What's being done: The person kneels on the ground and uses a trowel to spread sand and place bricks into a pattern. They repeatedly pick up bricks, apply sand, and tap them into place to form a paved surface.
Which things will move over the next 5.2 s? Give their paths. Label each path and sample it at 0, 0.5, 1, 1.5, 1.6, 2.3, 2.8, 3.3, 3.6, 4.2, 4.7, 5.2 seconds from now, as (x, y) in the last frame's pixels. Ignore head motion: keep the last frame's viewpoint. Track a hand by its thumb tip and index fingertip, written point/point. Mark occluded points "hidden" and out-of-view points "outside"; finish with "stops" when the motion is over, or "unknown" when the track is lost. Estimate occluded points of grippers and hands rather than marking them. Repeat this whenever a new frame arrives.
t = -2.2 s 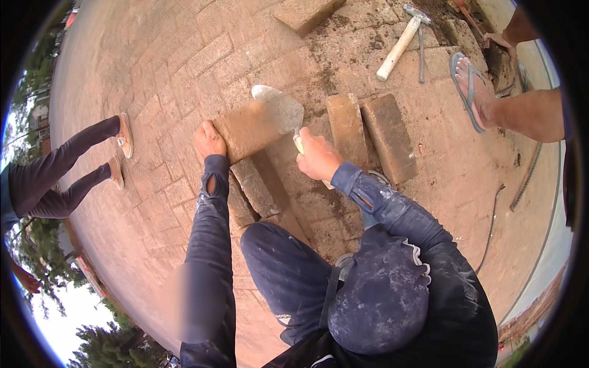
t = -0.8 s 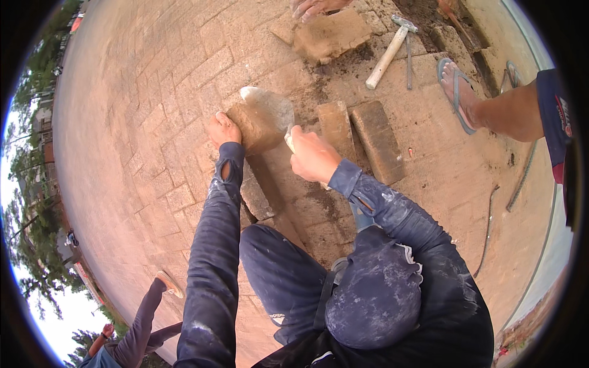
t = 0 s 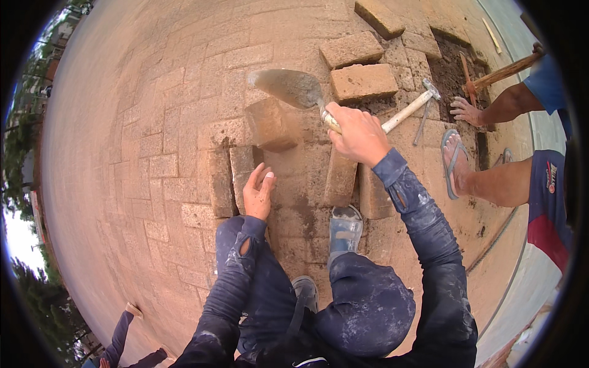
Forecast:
steel trowel with pale handle: (304, 94) (291, 94) (286, 92) (314, 115) (313, 97) (331, 144) (309, 150) (330, 146) (306, 149) (300, 186) (290, 140) (313, 185)
brown paving brick: (271, 124) (271, 124) (271, 124) (271, 124) (271, 124) (277, 130) (281, 151) (285, 172) (283, 191) stops
left hand: (267, 169)/(260, 160) (281, 166)/(268, 146) (267, 167)/(264, 152) (242, 151)/(245, 147) (248, 145)/(252, 141) (270, 99)/(263, 107) (273, 131)/(263, 133) (304, 202)/(272, 187) (308, 222)/(270, 205) (201, 192)/(180, 195) (199, 192)/(181, 194) (200, 190)/(186, 190)
right hand: (333, 129)/(333, 114) (333, 105)/(323, 95) (330, 97)/(317, 91) (354, 127)/(342, 110) (354, 115)/(344, 99) (343, 180)/(347, 168) (308, 188)/(312, 171) (328, 188)/(335, 175) (326, 173)/(334, 164) (331, 196)/(334, 182) (319, 148)/(321, 133) (341, 194)/(341, 179)

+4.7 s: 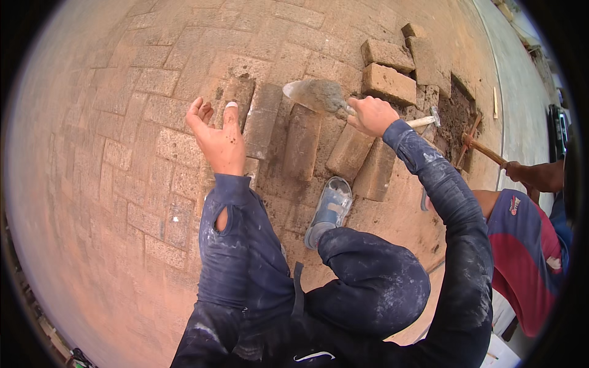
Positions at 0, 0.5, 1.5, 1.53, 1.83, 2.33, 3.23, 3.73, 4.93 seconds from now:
steel trowel with pale handle: (328, 99) (327, 149) (325, 212) (328, 210) (354, 213) (331, 187) (328, 209) (315, 185) (391, 153)
brown paving brick: (301, 143) (301, 143) (307, 138) (307, 137) (298, 147) (284, 212) (276, 189) (275, 179) (288, 189)
brown paving brick: (351, 150) (351, 150) (351, 150) (351, 150) (351, 150) (351, 150) (351, 150) (351, 150) (344, 171)
left hand: (234, 103)/(202, 99) (236, 101)/(210, 97) (317, 151)/(289, 115) (316, 153)/(288, 118) (298, 158)/(273, 131) (284, 240)/(265, 216) (285, 200)/(252, 183) (278, 196)/(249, 184) (323, 200)/(320, 174)
right hand: (353, 118)/(357, 107) (353, 167)/(356, 154) (351, 228)/(351, 221) (353, 228)/(353, 222) (377, 234)/(377, 228) (352, 220)/(348, 202) (345, 240)/(341, 224) (323, 220)/(323, 203) (388, 195)/(391, 179)

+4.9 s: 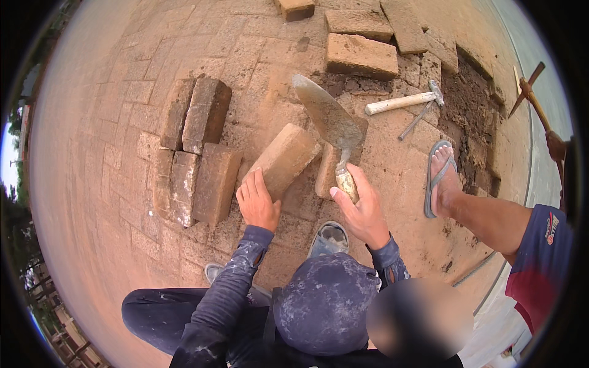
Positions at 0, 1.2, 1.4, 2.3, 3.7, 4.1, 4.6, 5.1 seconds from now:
steel trowel with pale handle: (338, 131) (284, 160) (280, 194) (384, 173) (390, 192) (362, 200) stops
brown paving brick: (283, 162) (217, 188) (217, 188) (276, 169) (309, 185) (304, 187) (294, 192) (219, 104)
left hand: (276, 200)/(259, 167) (165, 150)/(161, 147) (181, 128)/(179, 127) (298, 166)/(289, 149) (311, 215)/(286, 187) (300, 206)/(275, 203) (285, 211)/(297, 211) (225, 146)/(211, 142)
right hand: (336, 191)/(344, 168) (311, 187)/(325, 187) (313, 215)/(322, 206) (381, 216)/(385, 217) (374, 224)/(377, 223) (293, 140)/(306, 129) (285, 143)/(287, 140) (243, 34)/(250, 34)

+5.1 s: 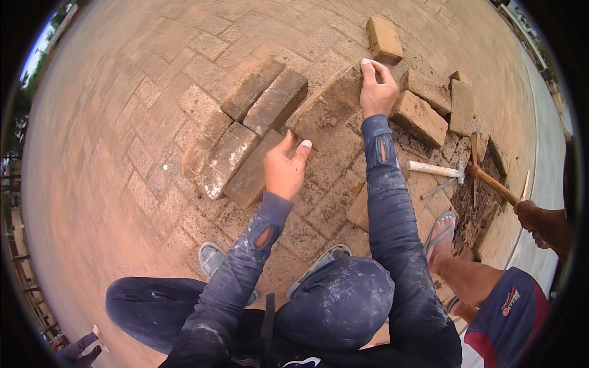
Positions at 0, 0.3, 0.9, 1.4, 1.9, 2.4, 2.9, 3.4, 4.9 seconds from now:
steel trowel with pale handle: (390, 236) (390, 236) (390, 236) (390, 236) (404, 174) (324, 124) (348, 94) (339, 137) (384, 223)
brown paving brick: (328, 106) (313, 111) (318, 110) stops
left hand: (306, 142)/(286, 131) (261, 147)/(248, 136) (248, 91)/(246, 94) (184, 93)/(182, 90) (171, 98)/(170, 99) (161, 109)/(160, 110) (184, 96)/(182, 97) (204, 83)/(196, 78) (375, 155)/(403, 149)
right hand: (364, 60)/(365, 62) (332, 79)/(339, 79) (391, 157)/(399, 146) (372, 273)/(379, 270) (388, 221)/(389, 203) (346, 138)/(360, 132) (361, 115)/(374, 111) (358, 163)/(369, 156) (356, 248)/(366, 243)

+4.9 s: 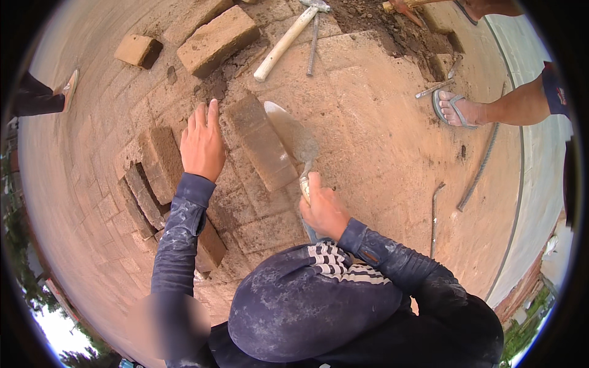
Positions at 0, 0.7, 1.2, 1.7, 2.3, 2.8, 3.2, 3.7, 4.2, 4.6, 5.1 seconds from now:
steel trowel with pale handle: (300, 149) (352, 140) (276, 120) (282, 149) (268, 143) (238, 147) (245, 160) (239, 107) (246, 161) (268, 143) (327, 115)
brown paving brick: (261, 144) (263, 143) (224, 157) (234, 158) (229, 155) (220, 168) (216, 168) (222, 161) (221, 164) (221, 162) (218, 155)
left hand: (210, 135)/(212, 101) (249, 172)/(231, 136) (225, 163)/(206, 178) (225, 157)/(208, 168) (241, 157)/(205, 155) (191, 167)/(191, 160) (185, 171)/(192, 160) (189, 168)/(198, 157) (188, 171)/(197, 162) (198, 166)/(198, 161) (234, 156)/(191, 150)
right hand: (304, 199)/(310, 181) (344, 176)/(351, 161) (286, 166)/(290, 148) (279, 184)/(286, 172) (270, 183)/(276, 166) (266, 167)/(269, 157) (279, 174)/(277, 162) (270, 141)/(269, 129) (281, 183)/(278, 171) (284, 185)/(287, 170) (326, 166)/(331, 155)

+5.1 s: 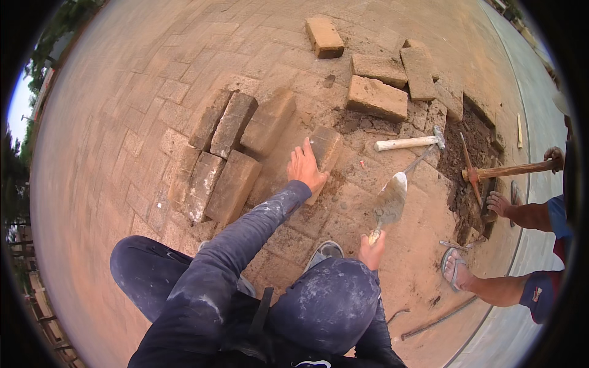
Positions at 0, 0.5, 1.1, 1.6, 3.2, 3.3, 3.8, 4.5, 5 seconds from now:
steel trowel with pale handle: (387, 207) (391, 211) (372, 250) (388, 237) (361, 159) (363, 158) (363, 160) (355, 177) (308, 216)
brown paving brick: (318, 161) (295, 139) stops
tan paving brick: (377, 98) (377, 98) (380, 102) (344, 180) (316, 189) stops
left hand: (324, 173)/(304, 138) (331, 122)/(328, 84) (349, 116)/(362, 80) (330, 215)/(312, 175) (285, 180)/(276, 179) (289, 139)/(279, 137) (208, 64)/(202, 68) (180, 101)/(180, 105) (175, 103)/(175, 105)
right hand: (363, 235)/(372, 231) (364, 235)/(372, 235) (350, 274)/(357, 274) (363, 264)/(371, 264) (364, 190)/(377, 185) (369, 189)/(381, 183) (375, 198)/(379, 188) (361, 225)/(364, 214) (344, 237)/(343, 227)

